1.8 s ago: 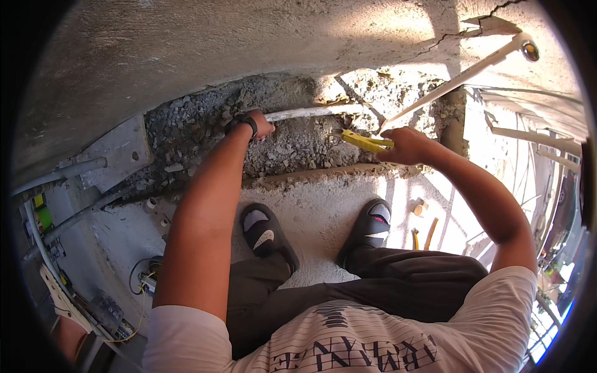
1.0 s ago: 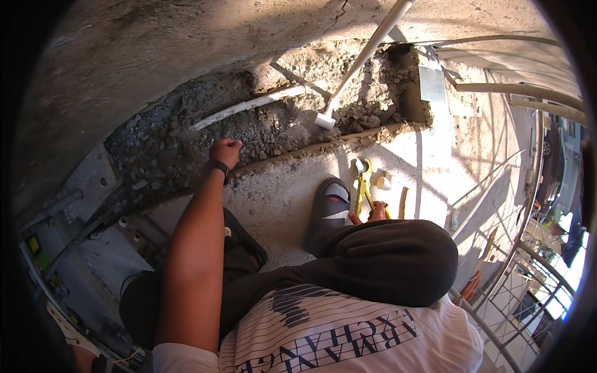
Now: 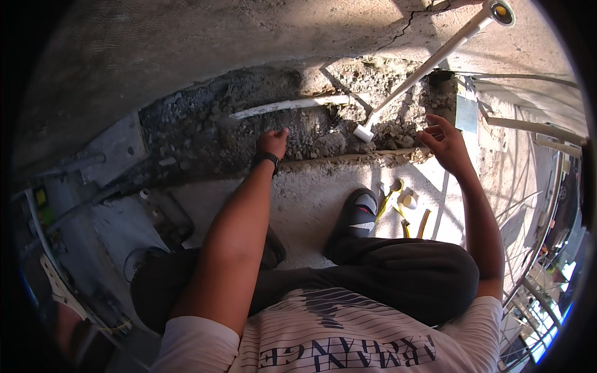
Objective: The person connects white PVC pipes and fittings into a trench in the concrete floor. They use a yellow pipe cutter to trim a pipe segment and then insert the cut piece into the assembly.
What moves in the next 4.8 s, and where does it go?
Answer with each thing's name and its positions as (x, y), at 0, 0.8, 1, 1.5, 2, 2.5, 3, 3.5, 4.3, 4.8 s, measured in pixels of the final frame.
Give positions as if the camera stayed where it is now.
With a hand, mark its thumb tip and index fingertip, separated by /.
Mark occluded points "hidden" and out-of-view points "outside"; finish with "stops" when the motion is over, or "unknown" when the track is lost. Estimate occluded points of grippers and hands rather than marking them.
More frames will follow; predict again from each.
long white PVC pipe with tee fitting: (424, 69) (371, 51) (300, 35) (276, 43) (273, 57) (270, 70) (286, 56) (289, 57) (290, 104) (291, 104)
left hand: (287, 131)/(282, 141) (281, 126)/(282, 129) (286, 119)/(283, 117) (281, 105)/(281, 108) (285, 99)/(285, 104) (284, 100)/(283, 103) (284, 103)/(283, 106) (287, 100)/(286, 104) stops
right hand: (420, 133)/(427, 117) (355, 55)/(356, 56) (289, 50)/(300, 48) (274, 50)/(282, 46) (270, 48)/(278, 45) (275, 48)/(284, 50) (302, 103)/(302, 108) (296, 100)/(294, 105) (297, 105)/(300, 106) (301, 108)/(300, 103)

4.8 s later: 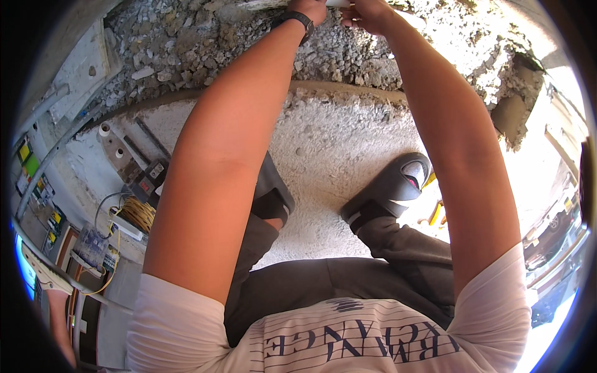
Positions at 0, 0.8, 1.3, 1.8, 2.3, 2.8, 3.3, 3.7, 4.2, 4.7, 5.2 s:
left hand: outside outside/(321, 3) (319, 4)/outside (309, 4)/outside (308, 4)/outside (307, 5)/outside (311, 4)/outside (315, 2)/outside (320, 3)/outside (313, 5)/outside (313, 7)/outside
right hand: (346, 13)/(346, 7) (344, 18)/(344, 10) (336, 10)/(339, 13) (338, 7)/(339, 16) (339, 12)/(343, 11) (337, 11)/(341, 9) (335, 1)/(337, 5) outside/(338, 8) (344, 2)/(340, 6) (340, 3)/(335, 8) (337, 3)/(335, 7)

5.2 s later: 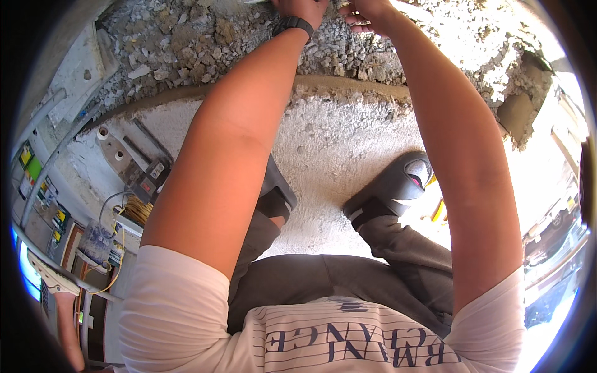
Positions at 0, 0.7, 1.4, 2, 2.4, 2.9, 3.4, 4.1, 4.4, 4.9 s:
yellow pipe cutter: (432, 181) (432, 181) (432, 181) (432, 181) (432, 181) (432, 181) (444, 170) (440, 178) (458, 193) (346, 25)
long white PVC pipe with tee fitting: hidden hidden hidden (567, 120) (558, 100) stops
left hand: outside (328, 0)/outside outside (320, 1)/outside (321, 1)/outside (320, 5)/outside (319, 6)/outside (322, 10)/outside stops

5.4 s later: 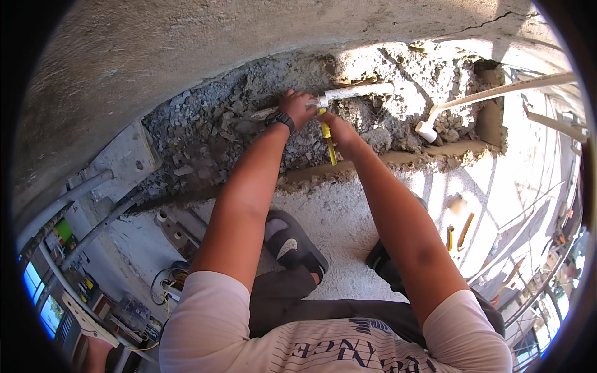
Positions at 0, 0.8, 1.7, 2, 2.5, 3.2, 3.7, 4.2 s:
left hand: (315, 109)/(312, 97) (315, 108)/(312, 98) (315, 105)/(313, 99) (314, 103)/(312, 97) (323, 132)/(324, 136) (331, 143)/(334, 147) (329, 138)/(334, 146) (328, 105)/(332, 127)
right hand: (320, 117)/(319, 128) (322, 129)/(315, 133) (317, 124)/(315, 130) (318, 123)/(317, 131) (317, 120)/(315, 129) (312, 124)/(313, 126) (308, 131)/(316, 130) (308, 116)/(314, 122)

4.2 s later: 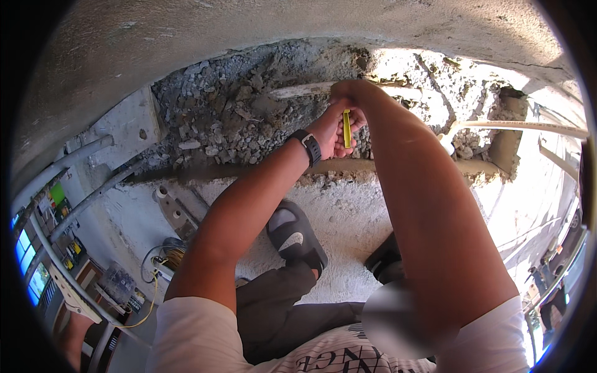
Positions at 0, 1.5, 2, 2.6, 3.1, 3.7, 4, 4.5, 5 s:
yellow pipe cutter: (346, 119) (342, 106) (343, 107) (338, 110) (342, 108) (387, 166) (421, 201) (408, 202) (409, 212)
left hand: (357, 102)/(356, 124) (354, 128)/(350, 138) (353, 133)/(349, 140) (349, 151)/(345, 151) (362, 143)/(350, 151) (318, 181)/(310, 142) (385, 204)/(384, 169) (387, 180)/(380, 169) (385, 196)/(386, 184)
right hand: (329, 108)/(334, 114) (330, 117)/(334, 120) (333, 116)/(339, 117) (328, 122)/(337, 125) (333, 121)/(339, 124) (391, 192)/(393, 183) (426, 233)/(415, 220) (409, 236)/(398, 214) (415, 246)/(396, 219)

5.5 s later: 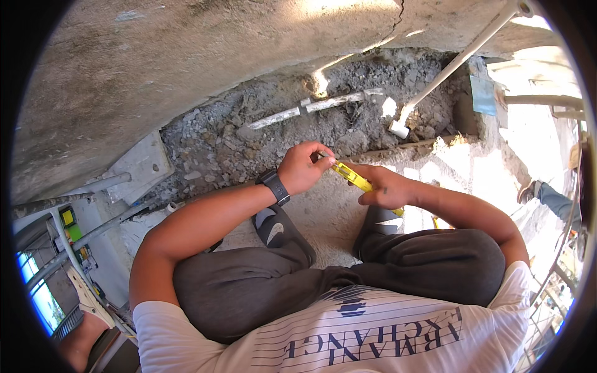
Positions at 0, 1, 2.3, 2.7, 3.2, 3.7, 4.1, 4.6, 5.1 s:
yellow pipe cutter: (353, 176) (348, 174) (366, 160) (400, 145) (415, 164) (416, 166) (417, 165) (408, 174) (407, 187)
left hand: (332, 161)/(329, 157) (321, 129)/(321, 143) (312, 157)/(315, 147) (299, 177)/(296, 165) (294, 169)/(290, 171) (292, 162)/(281, 171) (302, 170)/(295, 177) (293, 177)/(276, 180) (287, 112)/(273, 114)
right hand: (364, 202)/(341, 165) (350, 195)/(342, 189) (388, 176)/(369, 144) (419, 161)/(405, 136) (428, 180)/(421, 155) (428, 183)/(423, 159) (422, 181)/(417, 167) (400, 174)/(406, 178) (397, 191)/(415, 190)

